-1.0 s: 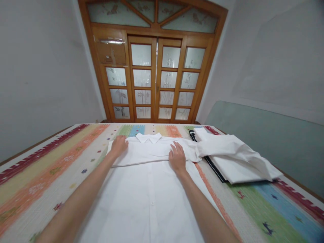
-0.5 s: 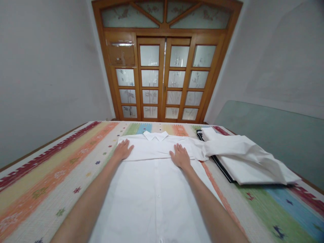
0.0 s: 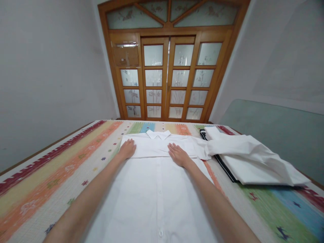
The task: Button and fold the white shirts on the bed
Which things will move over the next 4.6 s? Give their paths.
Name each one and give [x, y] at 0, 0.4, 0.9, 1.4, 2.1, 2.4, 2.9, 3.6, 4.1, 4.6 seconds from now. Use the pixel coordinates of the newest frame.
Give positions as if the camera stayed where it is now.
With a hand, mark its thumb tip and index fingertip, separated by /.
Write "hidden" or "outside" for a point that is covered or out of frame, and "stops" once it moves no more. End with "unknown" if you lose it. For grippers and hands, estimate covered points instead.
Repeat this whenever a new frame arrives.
left hand: [135, 145]/[135, 142] [158, 152]/[156, 146] [139, 150]/[137, 145] stops
right hand: [169, 152]/[167, 146] [168, 153]/[167, 147] [170, 153]/[170, 146] [172, 156]/[172, 148] [210, 155]/[209, 154] [221, 145]/[222, 141] [229, 149]/[218, 139] [201, 131]/[196, 129] [174, 149]/[176, 147] [176, 141]/[172, 137]

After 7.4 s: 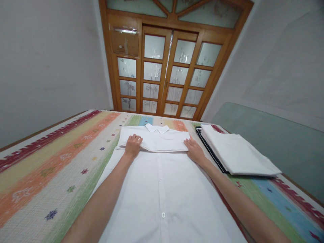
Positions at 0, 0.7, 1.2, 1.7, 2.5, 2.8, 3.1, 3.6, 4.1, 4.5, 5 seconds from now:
left hand: [138, 143]/[143, 140] [144, 147]/[146, 141] [141, 146]/[143, 140] [131, 139]/[126, 137] [122, 137]/[123, 134] [132, 138]/[134, 134] [141, 143]/[142, 141] [141, 142]/[141, 142] [140, 142]/[140, 141] [137, 140]/[136, 139] [127, 139]/[121, 137]
right hand: [189, 150]/[183, 142] [187, 150]/[182, 145] [176, 142]/[177, 139] [179, 137]/[182, 134] [182, 136]/[191, 135] [181, 137]/[181, 135] [184, 135]/[182, 133] [187, 133]/[186, 134] stops

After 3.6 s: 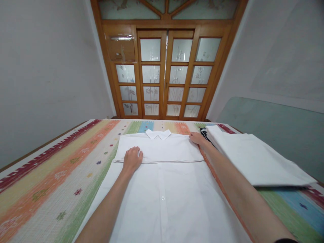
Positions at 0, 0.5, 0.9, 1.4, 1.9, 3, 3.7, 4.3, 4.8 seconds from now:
left hand: [140, 151]/[141, 151] [140, 152]/[140, 150] [136, 150]/[135, 149] [125, 150]/[119, 148] [121, 148]/[120, 145] [135, 151]/[136, 149] [134, 150]/[137, 147] [143, 154]/[143, 150] [143, 154]/[142, 150]
right hand: [191, 136]/[190, 138] [190, 136]/[193, 137] [191, 138]/[192, 138] [193, 138]/[192, 138] [193, 137]/[192, 138] [179, 147]/[182, 142] [197, 158]/[192, 150] [204, 160]/[198, 157] [204, 160]/[201, 160]

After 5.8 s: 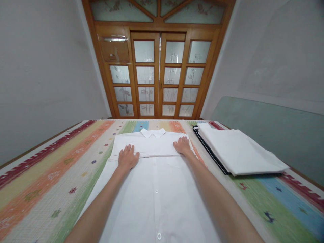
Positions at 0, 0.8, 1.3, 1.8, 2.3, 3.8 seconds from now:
left hand: [138, 152]/[133, 146] [145, 140]/[145, 137] [145, 139]/[144, 134] [136, 142]/[136, 137] [133, 141]/[126, 138] [128, 143]/[127, 142]
right hand: [175, 142]/[179, 138] [165, 140]/[165, 135] [164, 139]/[164, 134] [171, 140]/[175, 135] [180, 140]/[181, 137] [176, 149]/[177, 143]

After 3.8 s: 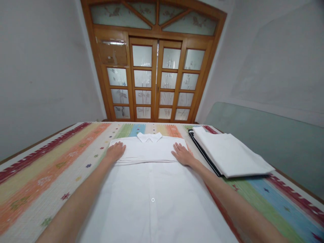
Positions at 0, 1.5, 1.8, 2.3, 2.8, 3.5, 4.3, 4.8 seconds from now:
white collared button-up shirt: [152, 184] [154, 207] [153, 205] [154, 208] [156, 208] [153, 206] [153, 211] [150, 200]
left hand: [124, 147]/[123, 145] [128, 224]/[132, 196] [91, 204]/[92, 190] [84, 218]/[90, 197] [76, 212]/[83, 194] [79, 214]/[83, 201] [76, 209]/[73, 211] [93, 189]/[87, 192]
right hand: [172, 152]/[173, 146] [189, 225]/[181, 199] [212, 205]/[204, 189] [212, 208]/[208, 192] [224, 200]/[218, 190] [213, 202]/[204, 186] [223, 199]/[219, 200] [202, 179]/[204, 172]

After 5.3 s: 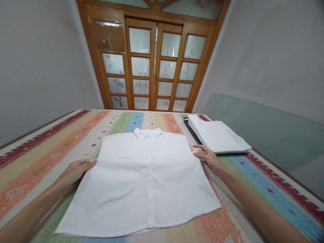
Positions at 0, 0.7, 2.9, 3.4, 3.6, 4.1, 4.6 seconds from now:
white collared button-up shirt: [149, 170] [149, 168] [148, 158] [147, 157] [146, 157] stops
right hand: [193, 152]/[193, 148] [191, 156]/[191, 148] [195, 161]/[189, 153] [188, 134]/[186, 130] [182, 141]/[181, 131] [181, 128]/[182, 133] [183, 143]/[185, 139]

